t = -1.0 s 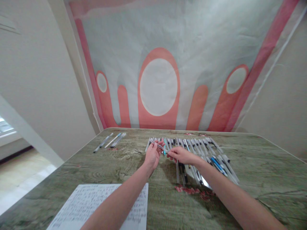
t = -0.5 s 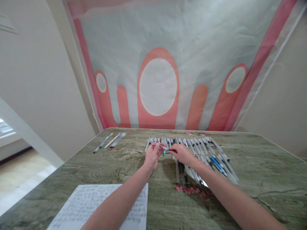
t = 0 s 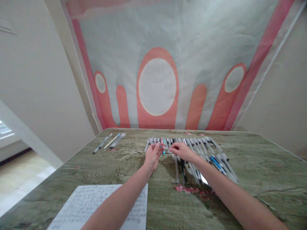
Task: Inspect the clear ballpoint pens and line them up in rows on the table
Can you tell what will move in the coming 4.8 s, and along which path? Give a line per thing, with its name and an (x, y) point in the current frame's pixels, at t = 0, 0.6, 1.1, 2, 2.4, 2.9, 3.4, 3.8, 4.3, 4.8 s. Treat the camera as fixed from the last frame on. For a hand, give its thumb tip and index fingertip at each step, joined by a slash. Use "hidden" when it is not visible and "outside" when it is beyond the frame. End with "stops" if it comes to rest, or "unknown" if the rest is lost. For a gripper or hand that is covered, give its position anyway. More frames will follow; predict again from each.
clear ballpoint pen: (160, 146) (160, 147) (160, 146) (160, 147) (160, 148) (159, 147) (158, 147) (157, 147) (149, 146) (157, 147)
left hand: (158, 145)/(158, 146) (158, 145)/(158, 146) (158, 145)/(158, 145) (159, 145)/(158, 147) (159, 146)/(158, 147) (158, 145)/(157, 148) (157, 145)/(155, 147) (157, 145)/(155, 147) (150, 144)/(152, 146) (158, 146)/(159, 148)
right hand: (169, 149)/(171, 152) (170, 148)/(170, 155) (169, 149)/(170, 152) (169, 150)/(169, 154) (168, 152)/(169, 153) (169, 154)/(170, 153) (172, 153)/(171, 153) (169, 152)/(169, 155) (181, 149)/(183, 151) (177, 148)/(179, 151)

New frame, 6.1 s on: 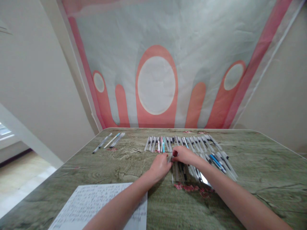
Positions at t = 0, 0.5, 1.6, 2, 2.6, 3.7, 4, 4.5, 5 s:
clear ballpoint pen: (118, 140) (118, 140) (119, 137) (132, 139) (165, 145) (153, 158) (154, 158) (154, 158) (159, 152)
left hand: (171, 163)/(171, 160) (171, 161)/(171, 158) (120, 141)/(119, 140) unknown
right hand: (174, 160)/(174, 157) (174, 155)/(175, 155) (172, 153)/(175, 155) (172, 152)/(175, 154) (167, 139)/(169, 143) (165, 153)/(163, 155) (166, 151)/(164, 153) (165, 151)/(163, 154) (166, 142)/(165, 146)

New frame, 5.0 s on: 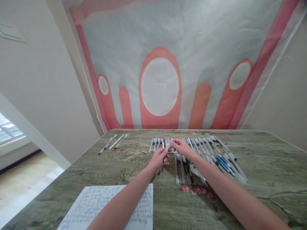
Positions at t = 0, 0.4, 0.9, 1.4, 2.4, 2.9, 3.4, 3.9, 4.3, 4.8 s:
clear ballpoint pen: (165, 153) (166, 155) (166, 155) (166, 156) (166, 156) (162, 167) (161, 164) (165, 157) (166, 156) (160, 163)
left hand: (167, 150)/(169, 152) (168, 150)/(171, 154) (169, 150)/(170, 157) (169, 150)/(171, 157) (169, 150)/(171, 157) (169, 155)/(169, 158) (166, 149)/(169, 152) (169, 152)/(172, 155) (170, 153)/(173, 158) (164, 149)/(167, 150)
right hand: (171, 143)/(170, 147) (169, 148)/(168, 150) (169, 148)/(168, 151) (169, 148)/(169, 151) (169, 147)/(170, 151) (170, 154)/(172, 154) (172, 153)/(172, 154) (169, 146)/(169, 149) (171, 145)/(172, 148) (173, 160)/(173, 160)

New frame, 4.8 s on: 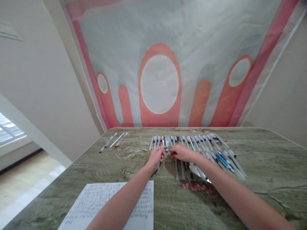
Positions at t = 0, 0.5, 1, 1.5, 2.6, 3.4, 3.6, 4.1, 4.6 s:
clear ballpoint pen: (160, 160) (159, 161) (159, 155) (157, 148) (157, 143) stops
left hand: (164, 146)/(167, 148) (164, 147)/(168, 149) (159, 143)/(164, 144) (151, 140)/(155, 139) (154, 140)/(154, 139) (153, 140)/(153, 141) stops
right hand: (173, 157)/(173, 157) (174, 158)/(173, 158) (172, 154)/(172, 156) (165, 159)/(167, 165) (168, 148)/(169, 153) (168, 144)/(169, 148) (167, 146)/(168, 146) (167, 145)/(168, 150) (168, 145)/(170, 151)

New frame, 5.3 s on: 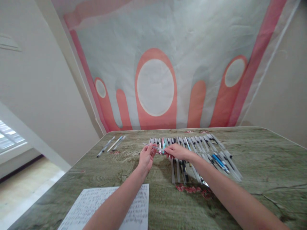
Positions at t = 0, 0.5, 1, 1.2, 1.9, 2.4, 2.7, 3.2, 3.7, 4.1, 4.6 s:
clear ballpoint pen: (154, 148) (155, 149) (154, 149) (154, 149) (153, 149) (140, 146) (154, 148) (161, 167) (164, 171) stops
thin pen ink refill: hidden hidden hidden hidden hidden (170, 147) (165, 152) (166, 162) (167, 173) stops
left hand: (151, 146)/(151, 148) (153, 146)/(153, 149) (152, 146)/(152, 148) (151, 146)/(151, 148) (152, 146)/(151, 148) (137, 144)/(139, 146) (153, 146)/(154, 146) (165, 156)/(164, 159) (168, 162)/(167, 159) (169, 164)/(167, 159) (165, 161)/(167, 160)
right hand: (164, 151)/(166, 157) (165, 153)/(168, 158) (164, 156)/(168, 158) (165, 155)/(167, 158) (166, 155)/(167, 158) (181, 152)/(181, 154) (174, 153)/(174, 157) (172, 156)/(169, 157) (172, 161)/(170, 161) (173, 162)/(169, 157) (171, 160)/(170, 158)

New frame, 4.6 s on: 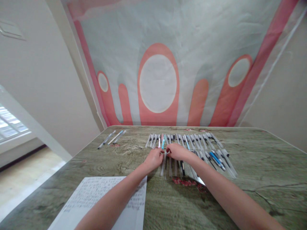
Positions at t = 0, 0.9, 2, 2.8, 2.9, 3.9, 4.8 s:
clear pen with blue end: (119, 137) hidden (162, 147) (154, 158) stops
right hand: (169, 155)/(168, 153) (169, 150)/(169, 151) (166, 139)/(166, 142) (163, 142)/(163, 145) (163, 143)/(163, 144) (161, 144)/(161, 147) (166, 141)/(166, 145)

